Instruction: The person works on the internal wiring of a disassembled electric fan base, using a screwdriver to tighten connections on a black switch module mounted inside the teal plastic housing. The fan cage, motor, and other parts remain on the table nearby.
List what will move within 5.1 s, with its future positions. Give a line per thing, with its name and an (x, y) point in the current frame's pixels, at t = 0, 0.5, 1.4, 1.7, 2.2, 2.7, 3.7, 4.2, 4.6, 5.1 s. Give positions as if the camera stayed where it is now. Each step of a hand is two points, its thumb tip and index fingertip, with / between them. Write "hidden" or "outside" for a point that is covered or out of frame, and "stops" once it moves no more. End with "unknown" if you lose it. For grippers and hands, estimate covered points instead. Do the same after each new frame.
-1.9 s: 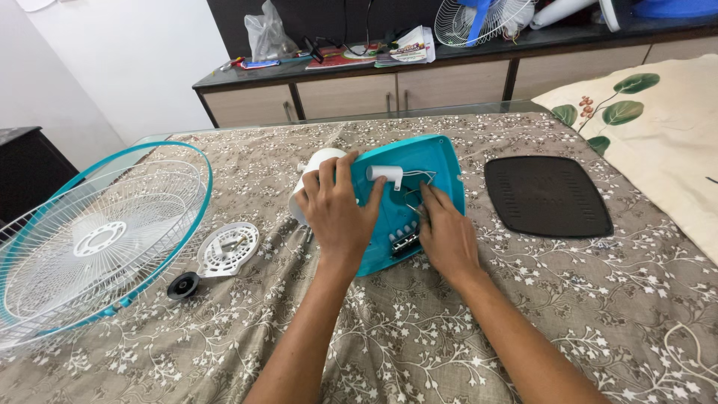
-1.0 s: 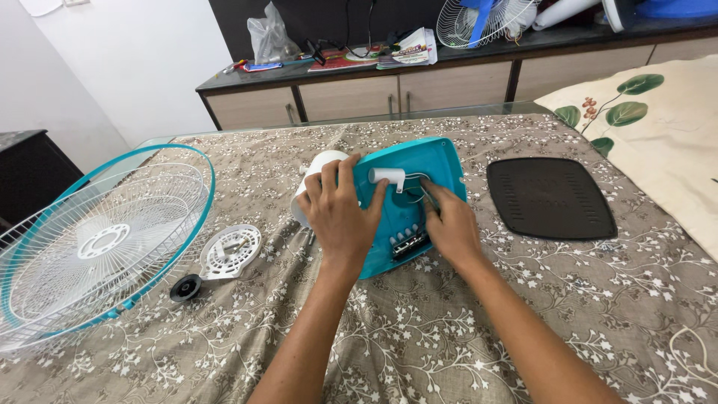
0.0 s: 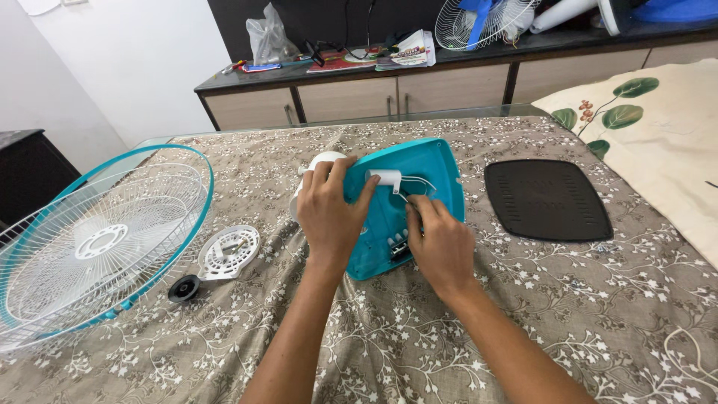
green-handled screwdriver: (409, 203) (412, 204) (414, 195) (412, 197) (414, 198) (415, 200) (426, 198) (425, 199) (416, 197) (413, 196)
left hand: (377, 177)/(353, 163) (377, 178)/(355, 160) (360, 177)/(355, 177) (360, 177)/(359, 177) stops
right hand: (409, 207)/(411, 202) (409, 206)/(409, 195) (427, 205)/(423, 204) (421, 204)/(419, 206) (417, 202)/(420, 201) (413, 204)/(416, 199) (424, 204)/(425, 198) (424, 204)/(425, 198) (421, 202)/(420, 198) (415, 199)/(422, 204)

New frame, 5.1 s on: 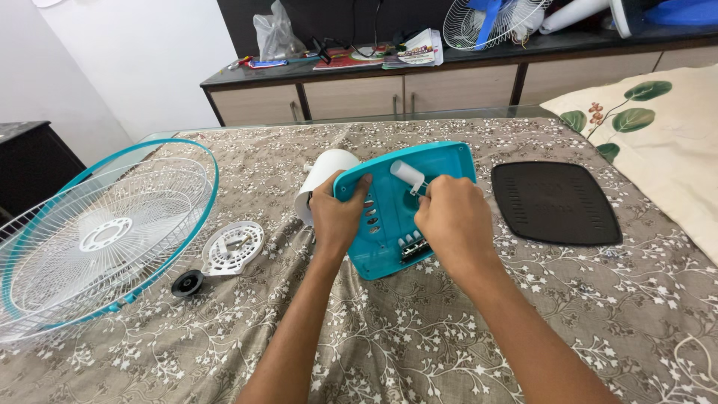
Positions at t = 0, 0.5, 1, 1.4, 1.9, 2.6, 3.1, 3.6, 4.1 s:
green-handled screwdriver: (421, 196) (423, 196) (427, 184) (421, 187) (443, 175) (497, 200) (484, 260) (488, 273) (492, 288)
white cylindrical capacitor: (407, 174) (409, 173) (408, 173) (399, 176) (398, 189) stops
left hand: (369, 175)/(368, 177) (370, 175)/(368, 179) (371, 176)/(369, 180) (370, 175)/(368, 179) (370, 174)/(369, 176) (346, 170)/(353, 186) (328, 189)/(348, 198) (346, 235)/(351, 242) (351, 234)/(350, 233)
right hand: (423, 199)/(429, 205) (423, 197)/(430, 202) (424, 187)/(418, 167) (421, 192)/(408, 168) (438, 176)/(435, 157) (479, 188)/(495, 195) (476, 258)/(481, 252) (433, 266)/(439, 234) (427, 261)/(432, 243)

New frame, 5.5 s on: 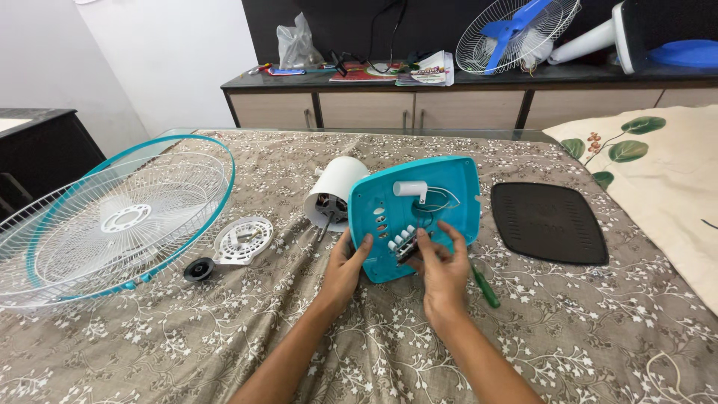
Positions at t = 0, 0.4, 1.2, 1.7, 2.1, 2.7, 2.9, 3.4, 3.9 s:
black switch module: (406, 246) (398, 234) (385, 226) (385, 228) (383, 225) stops
left hand: (369, 236)/(374, 224) (375, 244)/(347, 219) (384, 248)/(376, 230) (382, 238)/(336, 206) (387, 243)/(367, 229) (384, 241)/(369, 232) (382, 238)/(370, 234) (390, 239)/(370, 232) (389, 238)/(368, 233)
right hand: (422, 237)/(437, 226) (416, 241)/(412, 235) (397, 249)/(391, 246) (392, 253)/(389, 252) stops

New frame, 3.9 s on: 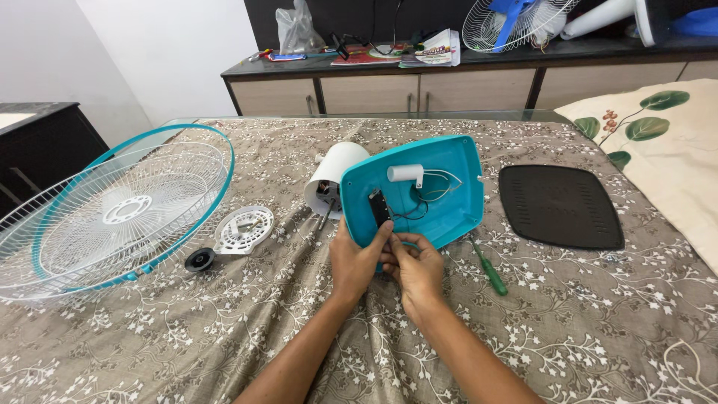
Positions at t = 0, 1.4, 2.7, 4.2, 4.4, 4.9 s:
left hand: (391, 225)/(369, 219) (389, 223)/(368, 219) (393, 224)/(372, 223) (375, 213)/(368, 217) stops
right hand: (394, 237)/(393, 237) (386, 250)/(387, 243) (385, 239)/(390, 235) (376, 240)/(389, 236) stops

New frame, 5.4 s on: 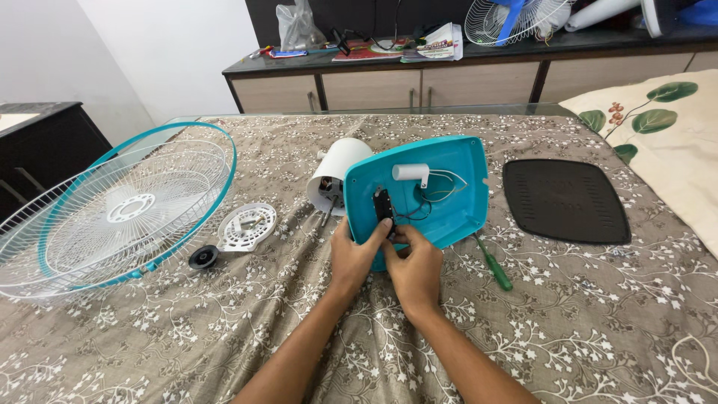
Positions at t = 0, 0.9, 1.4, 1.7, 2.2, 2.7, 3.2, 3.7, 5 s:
right hand: (383, 238)/(390, 229) (385, 240)/(398, 226) (384, 240)/(395, 232) (383, 240)/(391, 237) (389, 246)/(395, 238) (389, 244)/(392, 243) (446, 226)/(450, 222) (593, 270)/(599, 261) (471, 243)/(466, 232)

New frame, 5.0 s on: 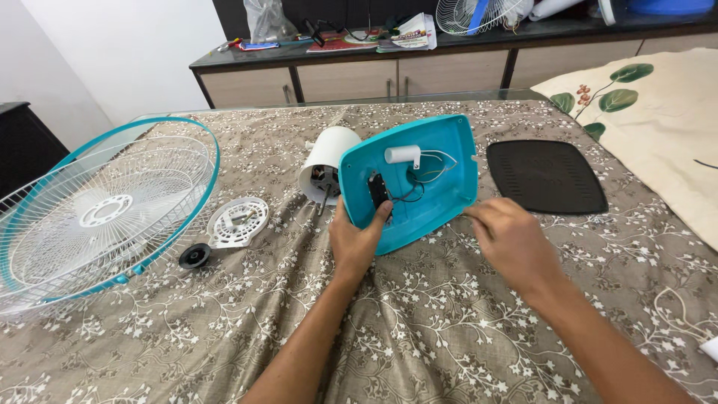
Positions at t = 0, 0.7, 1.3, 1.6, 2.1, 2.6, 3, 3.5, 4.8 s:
green-handled screwdriver: (492, 245) (492, 245) (492, 245) (492, 245) (492, 245) (492, 245) (492, 245) (492, 245) (417, 238)
right hand: (472, 221)/(467, 211) (397, 233)/(393, 227) (397, 228)/(394, 222) (395, 226)/(393, 222) (394, 224)/(393, 223) (394, 225)/(393, 226) (395, 226)/(394, 226) (410, 212)/(405, 220) (419, 245)/(426, 239)

